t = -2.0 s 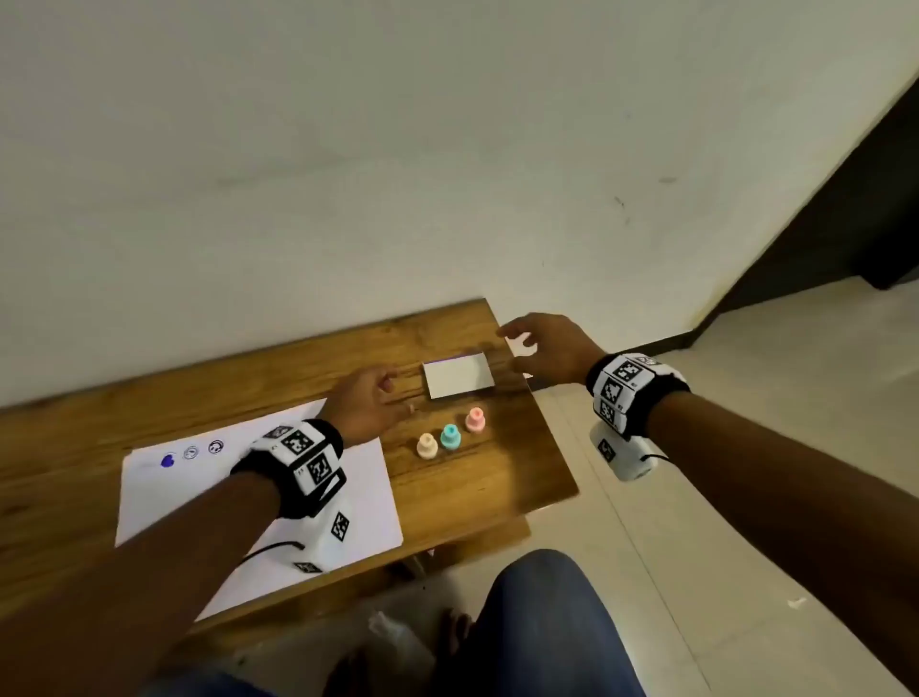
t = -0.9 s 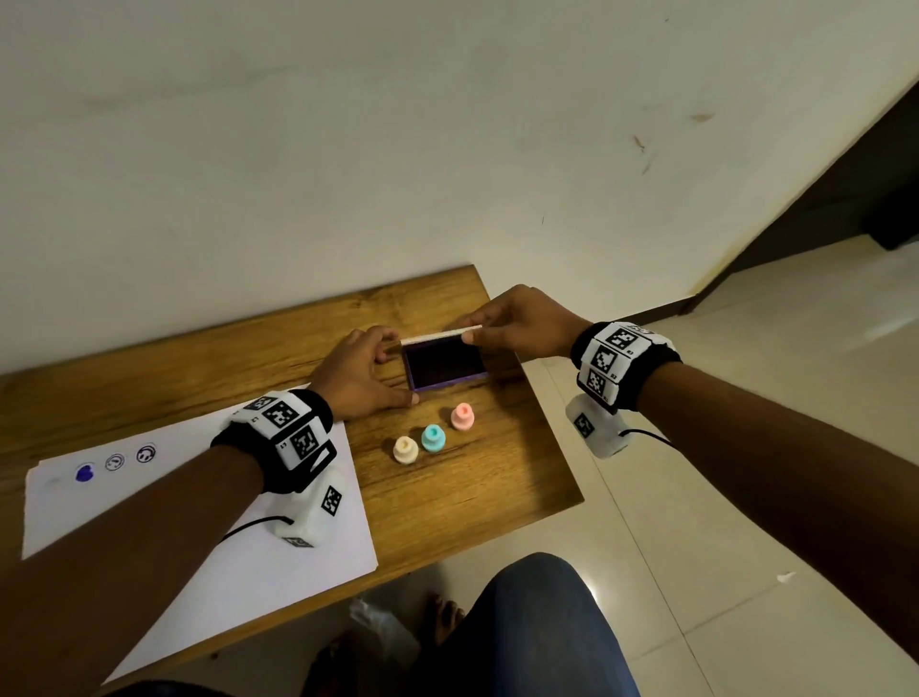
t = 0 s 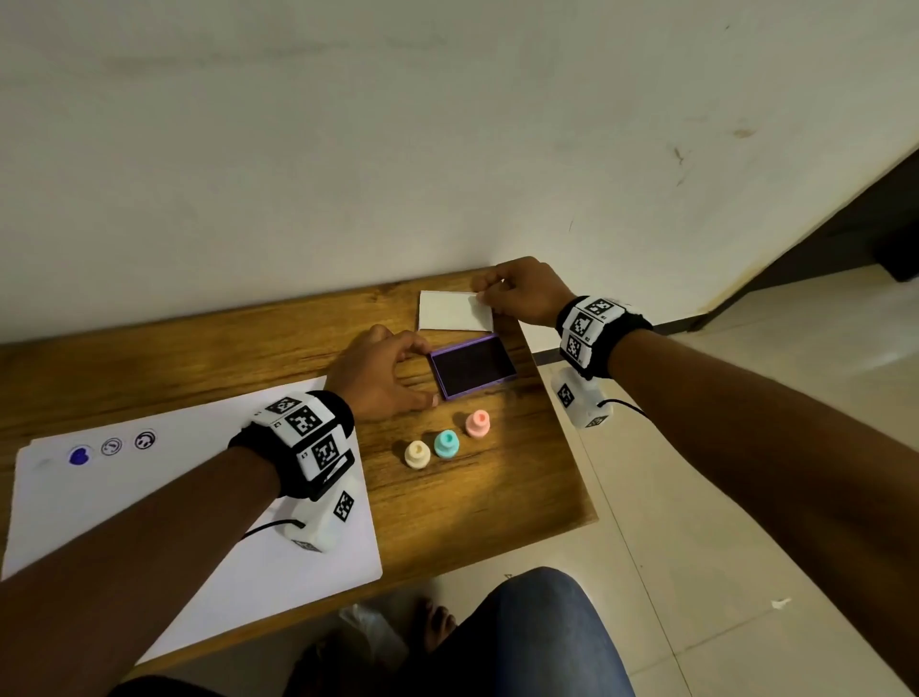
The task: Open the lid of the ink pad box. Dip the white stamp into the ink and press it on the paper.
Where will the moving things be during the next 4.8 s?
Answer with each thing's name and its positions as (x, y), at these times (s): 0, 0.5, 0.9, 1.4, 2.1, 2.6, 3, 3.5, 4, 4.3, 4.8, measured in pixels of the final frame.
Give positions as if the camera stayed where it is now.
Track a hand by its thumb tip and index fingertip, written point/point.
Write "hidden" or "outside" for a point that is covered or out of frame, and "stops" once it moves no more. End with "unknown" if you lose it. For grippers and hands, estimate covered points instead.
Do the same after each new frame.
purple ink pad: (472, 366) (457, 379) stops
white stamp: (418, 453) (418, 453) (413, 462) (357, 454) (424, 407) (500, 365) (497, 363) (488, 356) (466, 353) (456, 361) (454, 364)
white stamp cap: (418, 460) (418, 460) (386, 466) (331, 477) (309, 480) (391, 445) (410, 455) stops
left hand: (442, 401)/(431, 349) (395, 473)/(393, 428) (366, 520)/(355, 470) (341, 485)/(340, 446) (335, 478)/(345, 446) (420, 447)/(411, 415) (427, 460)/(424, 403) (422, 400)/(410, 354) (457, 404)/(444, 342) (455, 407)/(448, 347) (454, 406)/(450, 351)
right hand: (482, 296)/(477, 292) (461, 410)/(455, 389) (395, 466)/(398, 455) (348, 462)/(339, 449) (426, 422)/(412, 400) (499, 363)/(498, 350) (496, 361)/(497, 346) (481, 361)/(487, 342) (459, 356)/(466, 347) (450, 362)/(459, 355) (448, 369)/(461, 362)

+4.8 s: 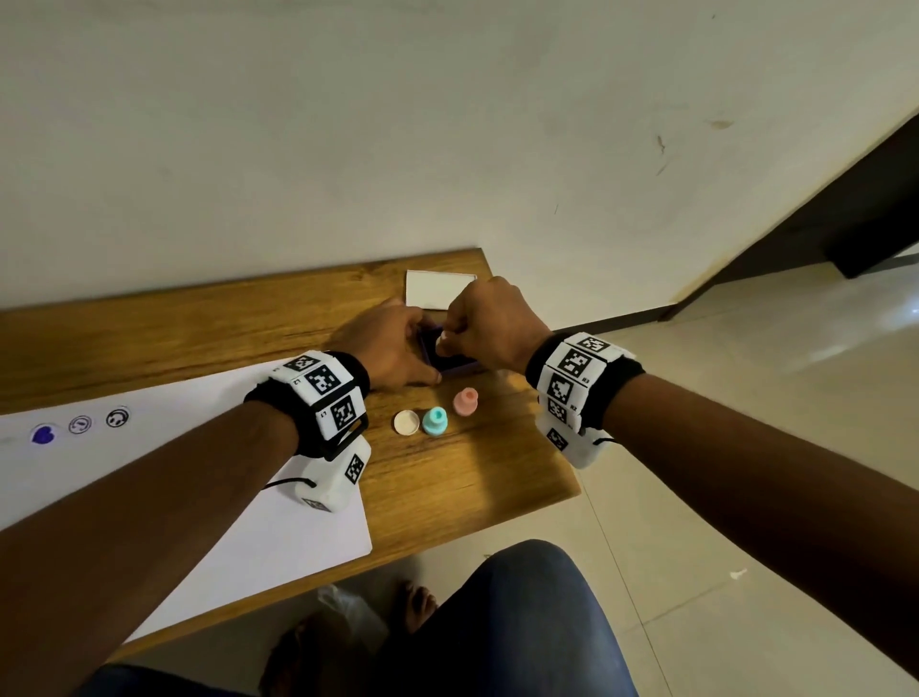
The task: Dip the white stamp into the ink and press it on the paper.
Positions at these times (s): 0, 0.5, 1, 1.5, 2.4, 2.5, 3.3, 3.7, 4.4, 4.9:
white stamp: (442, 342) (473, 301) (326, 303) (124, 384) (126, 404) (127, 404) (117, 415) (101, 367) (260, 325) (437, 387)
left hand: (443, 383)/(438, 329) (443, 383)/(434, 323) (194, 360)/(183, 313) (6, 520)/outside (43, 550)/outside (43, 550)/outside (49, 547)/outside (56, 546)/outside (24, 509)/outside (360, 445)/(355, 401)
right hand: (438, 346)/(450, 339) (471, 301)/(480, 303) (339, 297)/(337, 292) (109, 393)/(129, 384) (111, 410)/(122, 400) (112, 412)/(129, 400) (116, 428)/(112, 410) (80, 377)/(111, 366) (246, 336)/(267, 317) (426, 394)/(434, 375)

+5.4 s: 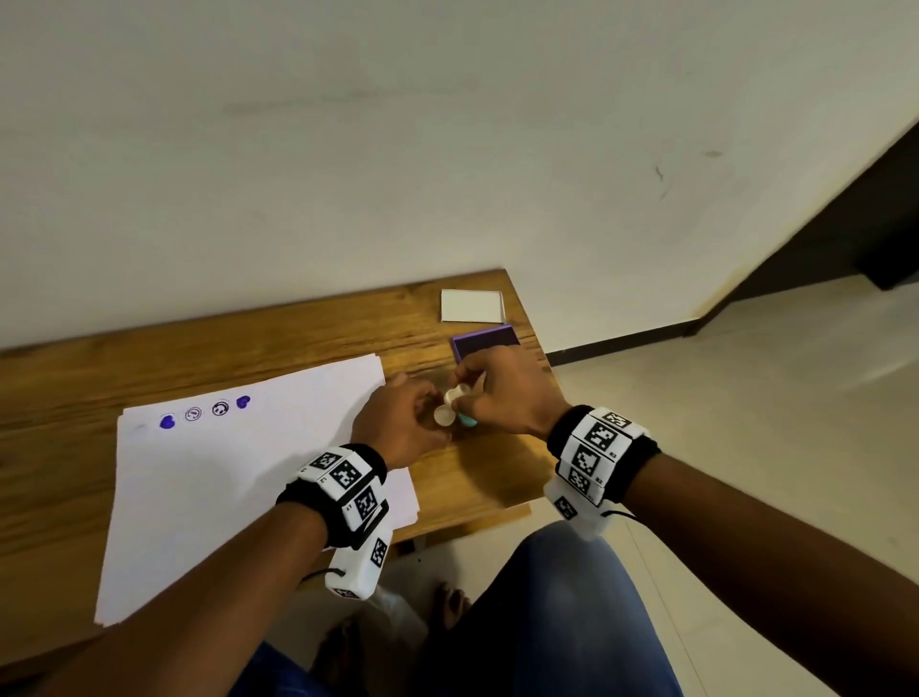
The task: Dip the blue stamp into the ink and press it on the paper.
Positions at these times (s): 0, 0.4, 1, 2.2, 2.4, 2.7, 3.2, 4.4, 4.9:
white stamp: (457, 395) (450, 406) stops
blue stamp: (468, 420) hidden hidden (471, 406) (480, 394) (495, 397) (502, 400) (535, 376) (508, 332)
blue stamp cap: (468, 424) hidden hidden (467, 413) (474, 402) (491, 404) (497, 405) (480, 458) (480, 458)
left hand: (452, 437)/(441, 400) (457, 435)/(446, 400) (452, 433)/(438, 412) (457, 440)/(443, 394) (466, 429)/(447, 378) (507, 412)/(491, 374) (509, 419)/(505, 391) (494, 478)/(482, 428) (437, 353)/(436, 335)
right hand: (453, 402)/(453, 386) (441, 409)/(440, 397) (435, 411)/(427, 393) (463, 413)/(462, 393) (474, 393)/(475, 379) (503, 386)/(496, 380) (511, 392)/(503, 387) (539, 379)/(536, 363) (501, 336)/(507, 319)

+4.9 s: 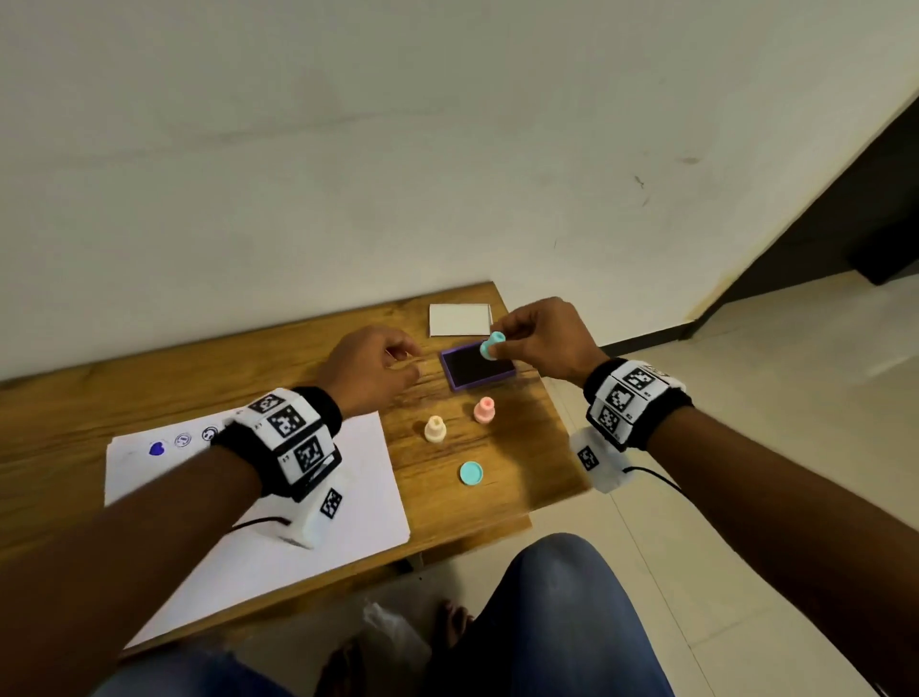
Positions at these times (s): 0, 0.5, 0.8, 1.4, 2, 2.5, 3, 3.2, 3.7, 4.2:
blue stamp: (492, 345) (470, 360) (471, 359) (470, 360) (494, 318) (362, 337) (241, 415) (243, 414) (242, 412) (244, 421)
left hand: (421, 369)/(420, 351) (446, 382)/(441, 333) (462, 386)/(456, 347) (463, 390)/(455, 339) (466, 397)/(454, 341) (261, 406)/(252, 386) (177, 543)/(191, 479) (181, 554)/(197, 482) (174, 566)/(199, 492) (172, 569)/(198, 495)
right hand: (486, 349)/(492, 332) (467, 359)/(468, 350) (469, 357)/(474, 354) (468, 364)/(472, 357) (493, 319)/(500, 309) (356, 340)/(372, 335) (234, 424)/(248, 408) (236, 422)/(249, 410) (236, 417)/(249, 406) (235, 426)/(250, 414)

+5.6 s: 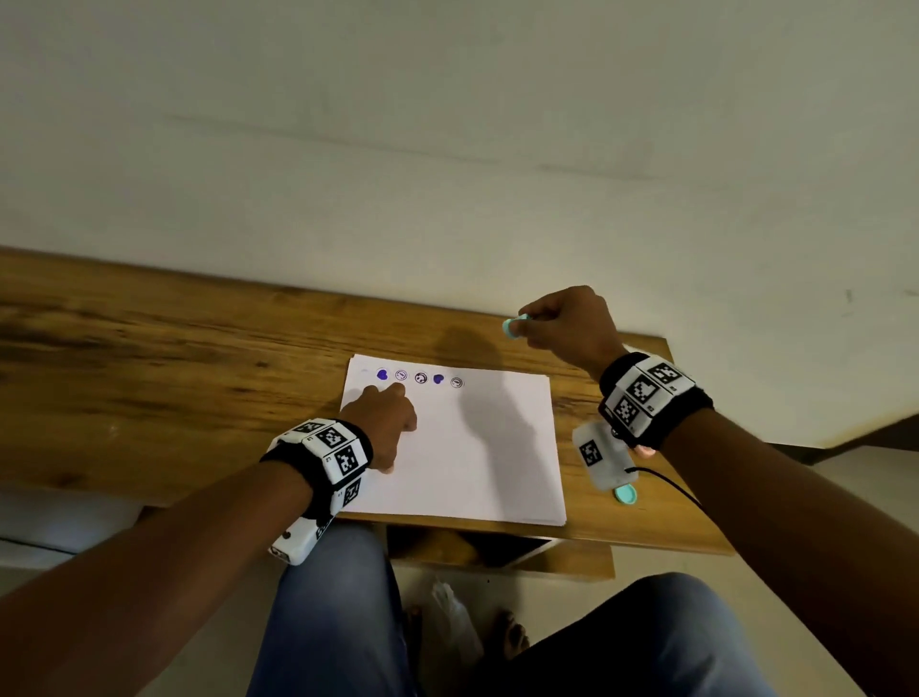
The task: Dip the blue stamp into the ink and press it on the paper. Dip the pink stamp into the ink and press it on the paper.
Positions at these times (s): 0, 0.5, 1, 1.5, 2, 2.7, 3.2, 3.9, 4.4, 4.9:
blue stamp: (514, 326) (647, 349) (667, 477) (639, 486) (632, 489) stops
pink stamp: (646, 450) (646, 450) (646, 450) (646, 450) (646, 450) (646, 450) (646, 450) (670, 423) (677, 442) (710, 452)
pink stamp cap: (645, 449) (645, 449) (645, 449) (645, 449) (645, 449) (645, 449) (651, 440) (662, 428) (666, 445) (671, 462)
left hand: (390, 471)/(408, 423) (432, 440)/(441, 409) (631, 512)/(629, 471) (628, 506)/(632, 489) (632, 503)/(635, 487) (637, 502)/(635, 485) (636, 502)/(631, 481) (669, 462)/(657, 413) (694, 463)/(689, 436) (693, 479)/(690, 448)
right hand: (510, 326)/(521, 325) (650, 346)/(653, 340) (670, 484)/(668, 462) (649, 487)/(644, 475) (637, 488)/(629, 480) (634, 490)/(631, 486) (645, 472)/(639, 456) (682, 427)/(678, 413) (691, 447)/(678, 435) (724, 455)/(716, 444)

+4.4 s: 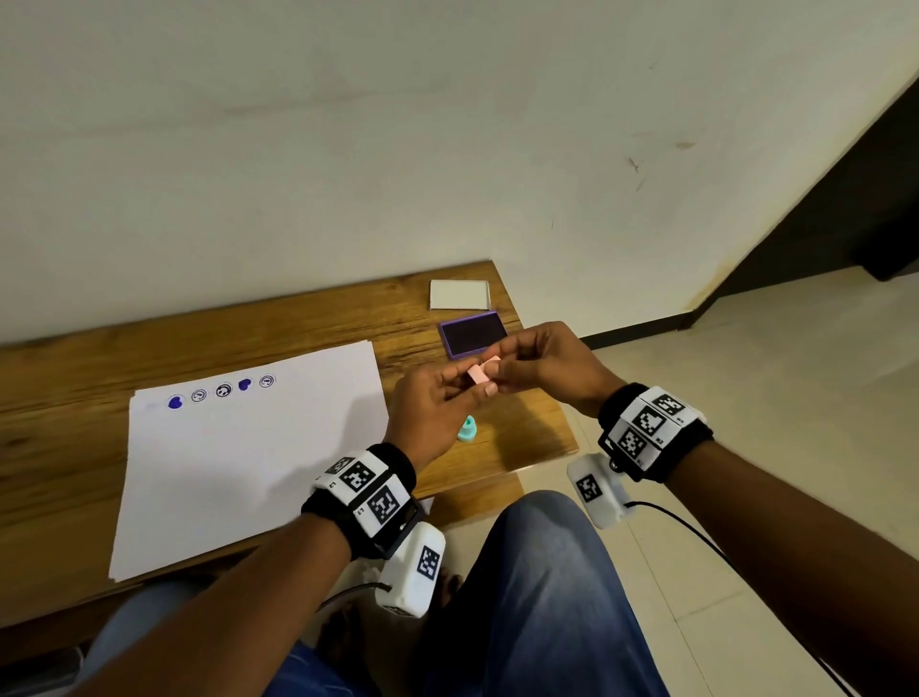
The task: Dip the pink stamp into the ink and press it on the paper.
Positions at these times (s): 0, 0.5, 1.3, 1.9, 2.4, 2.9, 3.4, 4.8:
pink stamp: (487, 368) (528, 365) (548, 345) (543, 340) (489, 324) (473, 333) (473, 335) (479, 286)
pink stamp cap: (477, 375) (486, 390) (520, 402) (516, 402) stops
left hand: (492, 387)/(487, 360) (500, 403)/(496, 370) (526, 411)/(528, 392) (531, 408)/(516, 376) (442, 354)/(425, 316) (462, 364)/(448, 318) (462, 364)/(448, 320) (409, 332)/(397, 312)
right hand: (493, 370)/(484, 362) (531, 366)/(527, 357) (543, 342)/(550, 329) (538, 343)/(545, 327) (486, 321)/(490, 310) (468, 331)/(472, 326) (469, 330)/(471, 329) (468, 286)/(481, 279)

